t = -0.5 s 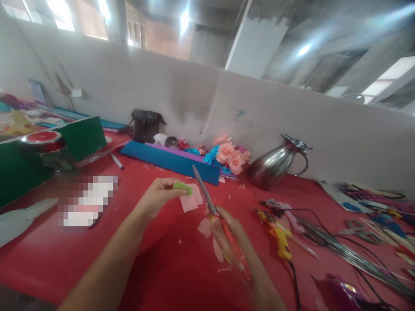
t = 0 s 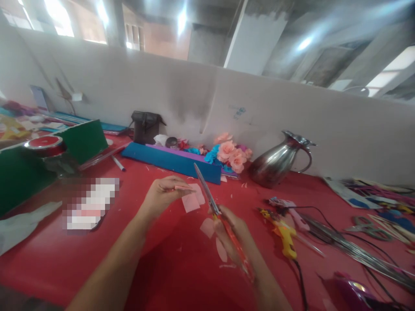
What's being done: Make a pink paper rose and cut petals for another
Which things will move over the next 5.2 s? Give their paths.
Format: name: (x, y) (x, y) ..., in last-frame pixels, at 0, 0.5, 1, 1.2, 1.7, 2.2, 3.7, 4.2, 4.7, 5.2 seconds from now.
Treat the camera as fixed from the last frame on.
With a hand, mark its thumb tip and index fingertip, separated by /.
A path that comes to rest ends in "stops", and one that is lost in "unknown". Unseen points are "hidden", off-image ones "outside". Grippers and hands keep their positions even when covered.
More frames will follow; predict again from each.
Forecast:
scissors with yellow and orange handles: (219, 215) (228, 204) (231, 203) (231, 208) (232, 208) (226, 211) stops
green petal template: (186, 191) (190, 193) (193, 196) (207, 213) (195, 221) stops
folded pink petal paper: (184, 188) (185, 189) (202, 202) (208, 206) (208, 212) (208, 212) (194, 192) (192, 191) stops
left hand: (189, 190)/(192, 189) (191, 192)/(193, 192) (198, 198)/(198, 193) (210, 216)/(209, 203) (210, 216)/(206, 209) (213, 211)/(208, 216) (200, 200)/(200, 198) (199, 199)/(197, 195) (199, 198)/(199, 196) (199, 199)/(196, 200)
right hand: (213, 217)/(211, 218) (216, 215)/(217, 200) (218, 208)/(220, 200) (216, 215)/(220, 202) (218, 215)/(222, 204) (214, 219)/(216, 207) (218, 220)/(222, 206) (231, 219)/(223, 206) (225, 216)/(224, 206) (223, 219)/(222, 208)

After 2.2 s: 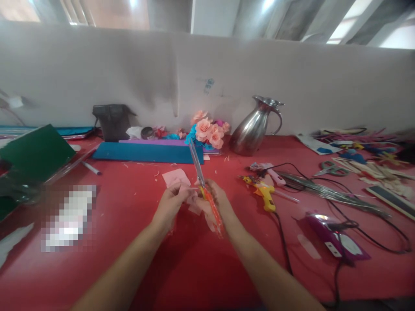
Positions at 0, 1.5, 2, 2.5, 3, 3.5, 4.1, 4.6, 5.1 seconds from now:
scissors with yellow and orange handles: (204, 187) (204, 188) (203, 188) (204, 188) (204, 188) (213, 178) (208, 181) (222, 184) (228, 188)
folded pink petal paper: (189, 193) (169, 177) (167, 177) (166, 177) (166, 178) (168, 178) (169, 181) (174, 183) (188, 189)
left hand: (194, 190)/(190, 196) (176, 184)/(175, 182) (175, 183)/(173, 179) (175, 182)/(174, 180) (176, 183)/(173, 184) (173, 177)/(170, 181) (169, 178)/(168, 177) (182, 182)/(179, 189) (192, 193)/(188, 185)
right hand: (195, 198)/(197, 185) (200, 197)/(202, 183) (213, 193)/(203, 183) (206, 192)/(204, 183) (204, 195)/(203, 185) (208, 185)/(211, 179) (204, 186)/(207, 182) (223, 190)/(223, 185) (195, 190)/(193, 185)

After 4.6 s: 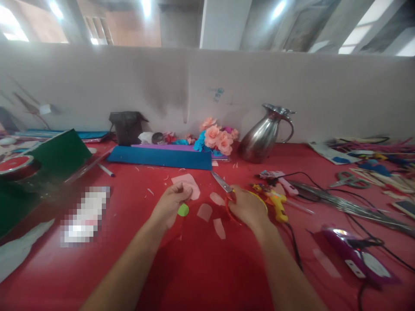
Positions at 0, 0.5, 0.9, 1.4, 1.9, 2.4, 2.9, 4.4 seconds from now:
scissors with yellow and orange handles: (231, 192) (239, 196) stops
folded pink petal paper: (185, 188) (198, 195) (196, 195) (200, 190) (197, 191) (195, 191) (196, 191) (197, 188)
left hand: (193, 187)/(190, 194) (202, 199)/(198, 191) (200, 196)/(197, 190) (201, 196)/(198, 191) (202, 198)/(196, 199) (202, 196)/(195, 198) (199, 193)/(197, 197) (195, 194)/(195, 196)
right hand: (233, 198)/(232, 192) (205, 196)/(203, 192) (200, 190)/(200, 191) (204, 189)/(208, 189) (203, 189)/(206, 194) (202, 191)/(200, 194) (201, 193)/(200, 191) (204, 191)/(202, 189)

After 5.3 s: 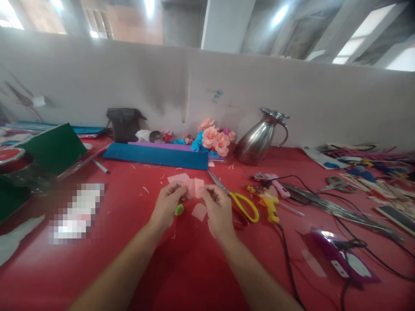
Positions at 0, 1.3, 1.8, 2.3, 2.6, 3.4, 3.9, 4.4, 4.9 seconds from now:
left hand: (190, 186)/(188, 190) (196, 190)/(197, 191) (194, 192)/(195, 193) (193, 192)/(193, 193) (192, 193)/(194, 194) (193, 192)/(195, 183) (196, 194)/(193, 182) (192, 187)/(193, 189) (189, 188)/(189, 185)
right hand: (203, 188)/(201, 191) (195, 193)/(193, 191) (195, 193)/(191, 192) (196, 192)/(195, 193) (192, 198)/(193, 194) (194, 193)/(194, 194) (196, 191)/(198, 194) (199, 190)/(200, 194) (202, 188)/(202, 191)

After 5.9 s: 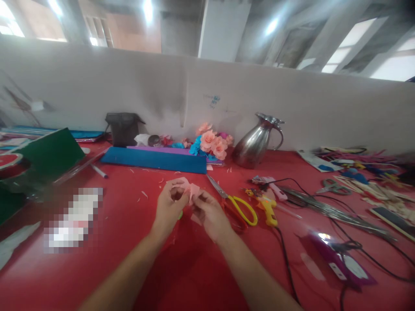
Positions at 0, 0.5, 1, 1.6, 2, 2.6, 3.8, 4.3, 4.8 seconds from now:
scissors with yellow and orange handles: (231, 200) (231, 200) (231, 200) (235, 199) (230, 210) (216, 238) hidden hidden (230, 243)
folded pink petal paper: (192, 192) (197, 189) (191, 188) (186, 190) (173, 184) (174, 186) (178, 193) (179, 193) (183, 197)
left hand: (190, 191)/(184, 183) (196, 200)/(195, 195) (185, 192)/(192, 193) (184, 189)/(185, 192) (170, 182)/(168, 181) (172, 183)/(170, 181) (176, 187)/(174, 186) (176, 187)/(175, 186) (179, 191)/(179, 191)
right hand: (192, 197)/(197, 198) (196, 199)/(201, 193) (212, 197)/(209, 191) (239, 210)/(235, 196) unknown

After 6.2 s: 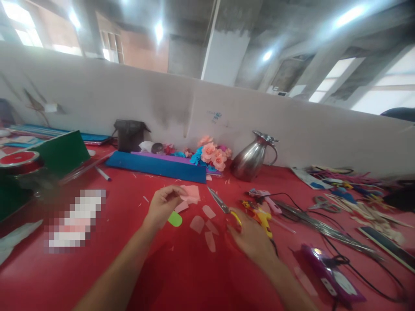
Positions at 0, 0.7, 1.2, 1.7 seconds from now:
folded pink petal paper: (189, 194) (197, 194) (196, 199) (197, 204)
left hand: (185, 198)/(185, 196) (192, 196)/(193, 196) (192, 197)/(192, 194) (196, 202)/(195, 199)
right hand: (232, 224)/(229, 210) (200, 195)/(202, 188) (199, 199)/(200, 196) (201, 199)/(202, 201)

